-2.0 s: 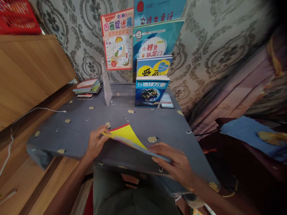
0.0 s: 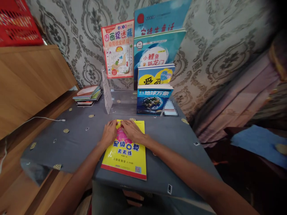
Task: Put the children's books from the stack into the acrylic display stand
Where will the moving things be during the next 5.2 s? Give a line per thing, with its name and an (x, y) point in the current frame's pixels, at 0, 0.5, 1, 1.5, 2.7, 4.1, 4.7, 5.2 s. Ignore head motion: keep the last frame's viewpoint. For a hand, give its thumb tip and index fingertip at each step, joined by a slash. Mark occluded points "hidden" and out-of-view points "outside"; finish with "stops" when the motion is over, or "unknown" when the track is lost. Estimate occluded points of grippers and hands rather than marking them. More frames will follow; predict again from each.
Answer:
yellow children's math workbook: (126, 147) (125, 146) (127, 146) (127, 145) (118, 140) stops
left hand: (115, 128)/(119, 123) (116, 127)/(120, 124) (139, 130)/(145, 124) (137, 129)/(146, 125) (139, 134)/(140, 131) (137, 129)/(138, 133) (139, 130)/(139, 133) (120, 137)/(121, 130)
right hand: (122, 127)/(120, 127) (147, 124)/(142, 123) (148, 122)/(143, 120) (148, 123)/(143, 120) (148, 124)/(143, 120) (149, 123)/(144, 119) (145, 125)/(140, 123) (139, 132)/(139, 129)

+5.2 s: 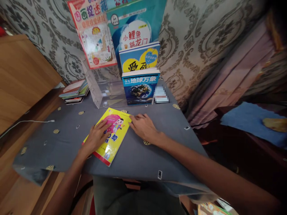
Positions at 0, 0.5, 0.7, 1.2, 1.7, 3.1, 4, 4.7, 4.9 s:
yellow children's math workbook: (108, 134) (115, 130) (113, 130) (113, 129) (113, 130) (112, 130) (110, 132) (104, 139) (105, 140)
left hand: (110, 131)/(112, 124) (116, 133)/(115, 124) (116, 133)/(120, 126) (121, 148)/(131, 145) (126, 155)/(129, 150) (124, 156)/(128, 151) (97, 164)/(101, 155) (124, 143)/(129, 142) (124, 129)/(130, 127)
right hand: (129, 123)/(130, 120) (129, 114)/(130, 112) (128, 117)/(129, 111) (127, 118)/(128, 113) (129, 127)/(125, 124) (137, 160)/(127, 159) (133, 161)/(127, 157) (133, 126)/(128, 123) (134, 131)/(130, 127)

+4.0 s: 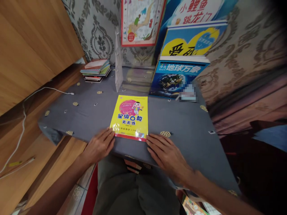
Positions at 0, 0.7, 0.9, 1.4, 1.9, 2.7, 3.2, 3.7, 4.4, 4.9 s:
yellow children's math workbook: (130, 116) (121, 121) (121, 122) (123, 121) (123, 121) (123, 121) (123, 122) (132, 127) (138, 126) (134, 125)
left hand: (114, 140)/(118, 134) (143, 129)/(147, 129) (144, 116)/(149, 116) (142, 115)/(151, 113) (150, 116)/(148, 113) (147, 116)/(147, 116) (135, 129)/(139, 122) (129, 128)/(136, 124) (137, 120)/(141, 114) (129, 113)/(127, 107)
right hand: (150, 147)/(143, 142) (152, 116)/(147, 112) (153, 121)/(148, 117) (146, 143)/(140, 138) (151, 150)/(145, 150) (157, 124)/(149, 117) (149, 121)/(145, 114) (158, 147)/(156, 136) (145, 135)/(142, 126) (148, 112)/(148, 105)

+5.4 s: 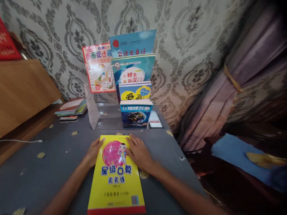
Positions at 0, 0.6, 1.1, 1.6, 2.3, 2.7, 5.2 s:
yellow children's math workbook: (116, 169) (117, 163) (116, 163) (117, 159) (105, 151) (106, 144) (104, 152)
left hand: (106, 141)/(106, 139) (107, 138)/(106, 138) (102, 138)/(105, 139) (102, 138)/(109, 140) (86, 135)/(93, 129) (92, 138)/(96, 134) unknown
right hand: (126, 149)/(126, 139) (130, 148)/(128, 137) (128, 143)/(129, 143) (130, 139)/(132, 142) (116, 154)/(116, 142) (120, 151)/(117, 141) (119, 155)/(118, 152)

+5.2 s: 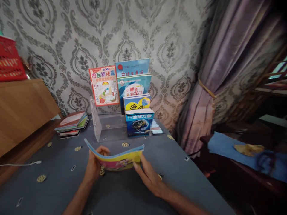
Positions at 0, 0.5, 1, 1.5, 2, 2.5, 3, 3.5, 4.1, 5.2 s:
yellow children's math workbook: (117, 161) (121, 153) (121, 149) (118, 152) (112, 143) (89, 72) (89, 57) (92, 66) (98, 76) (103, 83)
right hand: (134, 162)/(130, 160) (138, 159)/(135, 152) (137, 155)/(134, 151) (132, 154)/(130, 155) (126, 143)/(126, 145) (108, 80)/(107, 78) unknown

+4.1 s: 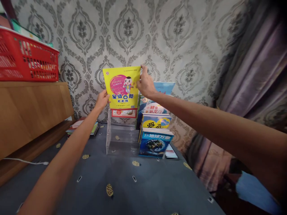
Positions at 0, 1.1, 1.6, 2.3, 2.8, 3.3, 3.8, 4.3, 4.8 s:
yellow children's math workbook: (122, 90) (124, 96) stops
right hand: (134, 78)/(137, 66) (138, 79)/(136, 77) (140, 80)/(136, 79) (141, 83)/(137, 84) (141, 82)/(137, 83) (142, 80)/(138, 81) (143, 81)/(140, 81) (145, 80)/(141, 81) (142, 80)/(140, 82)

